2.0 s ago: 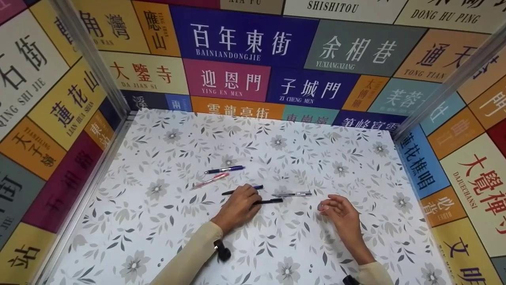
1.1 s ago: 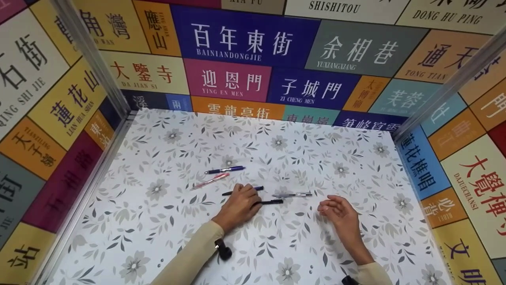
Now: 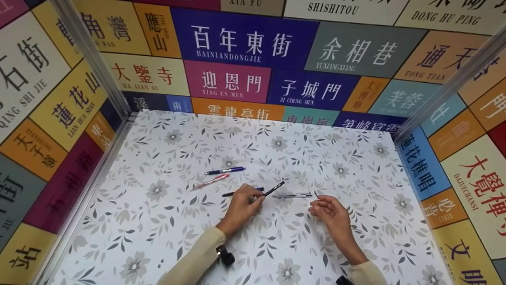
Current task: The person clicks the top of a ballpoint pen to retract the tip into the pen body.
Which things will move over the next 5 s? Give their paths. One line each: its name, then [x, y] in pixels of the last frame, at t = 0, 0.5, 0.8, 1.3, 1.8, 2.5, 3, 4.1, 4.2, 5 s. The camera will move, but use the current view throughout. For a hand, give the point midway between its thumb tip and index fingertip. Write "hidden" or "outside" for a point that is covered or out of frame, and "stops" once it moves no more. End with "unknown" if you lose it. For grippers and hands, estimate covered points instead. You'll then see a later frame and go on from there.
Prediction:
black ballpoint pen: [267, 193] [271, 193] [274, 194] [279, 194] [282, 195] [285, 196] [284, 198] [287, 202] stops
left hand: [270, 193] [273, 193] [276, 193] [281, 194] [285, 195] [286, 197] [288, 199] [293, 203] stops
right hand: [320, 198] [318, 196] [315, 194] [311, 191] [307, 188] [305, 186] [302, 185] [298, 188] stops

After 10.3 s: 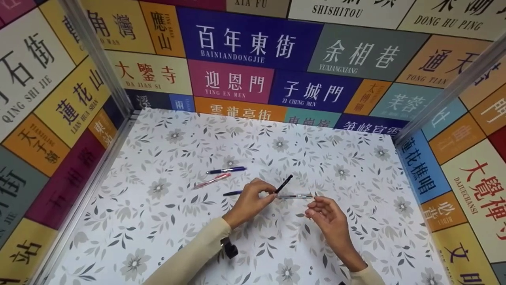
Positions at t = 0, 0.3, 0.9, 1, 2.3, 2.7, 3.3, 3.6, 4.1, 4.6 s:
black ballpoint pen: [277, 191] [275, 186] [273, 182] [272, 181] [270, 176] stops
left hand: [282, 190] [279, 187] [277, 181] [276, 180] [274, 175] [275, 175] [275, 176] [274, 176] [276, 175] [287, 183]
right hand: [316, 201] [319, 203] [319, 203] [320, 204] [326, 204] [328, 205] stops

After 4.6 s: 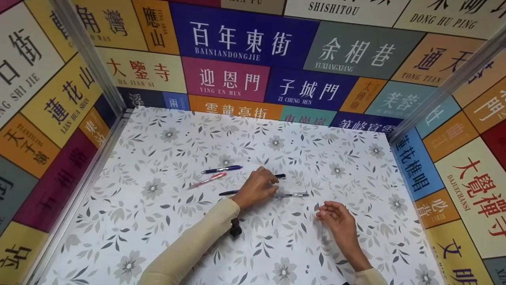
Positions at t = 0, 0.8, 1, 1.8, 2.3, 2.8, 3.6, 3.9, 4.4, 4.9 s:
left hand: [283, 182] [291, 187] [291, 188] [290, 192] [289, 193] [288, 193] [290, 198] [291, 199] [290, 200] [287, 199]
right hand: [327, 204] [328, 204] [329, 205] [330, 204] [337, 201] [337, 201] [334, 198] [331, 198] [326, 198] [324, 196]

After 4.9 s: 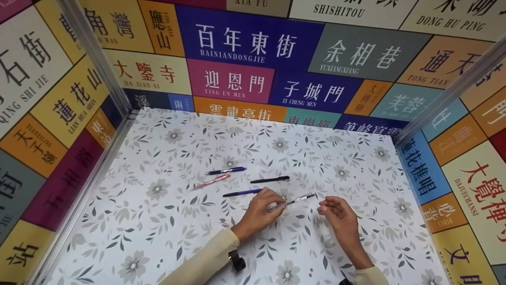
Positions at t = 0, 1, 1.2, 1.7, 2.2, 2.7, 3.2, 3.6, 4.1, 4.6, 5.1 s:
left hand: [291, 202] [295, 202] [295, 202] [296, 202] [295, 201] [297, 203] [299, 205] stops
right hand: [328, 199] [321, 195] [319, 193] [315, 189] [311, 187] [309, 188] [308, 189] [304, 190] stops

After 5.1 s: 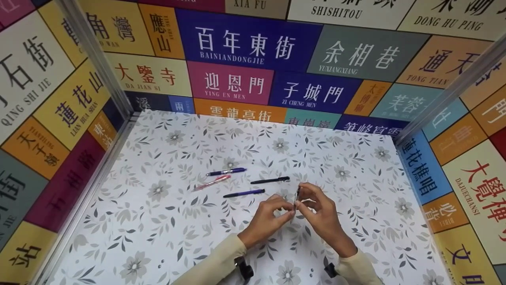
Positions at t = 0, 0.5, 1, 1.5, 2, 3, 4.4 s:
clear ballpoint pen with black trim: [296, 202] [294, 202] [294, 202] [294, 201] [293, 200] [275, 204] [268, 205]
left hand: [301, 208] [300, 208] [299, 208] [299, 207] [296, 206] [279, 204] [267, 204]
right hand: [302, 190] [300, 191] [299, 189] [301, 187] [307, 186] [317, 191] [321, 193]

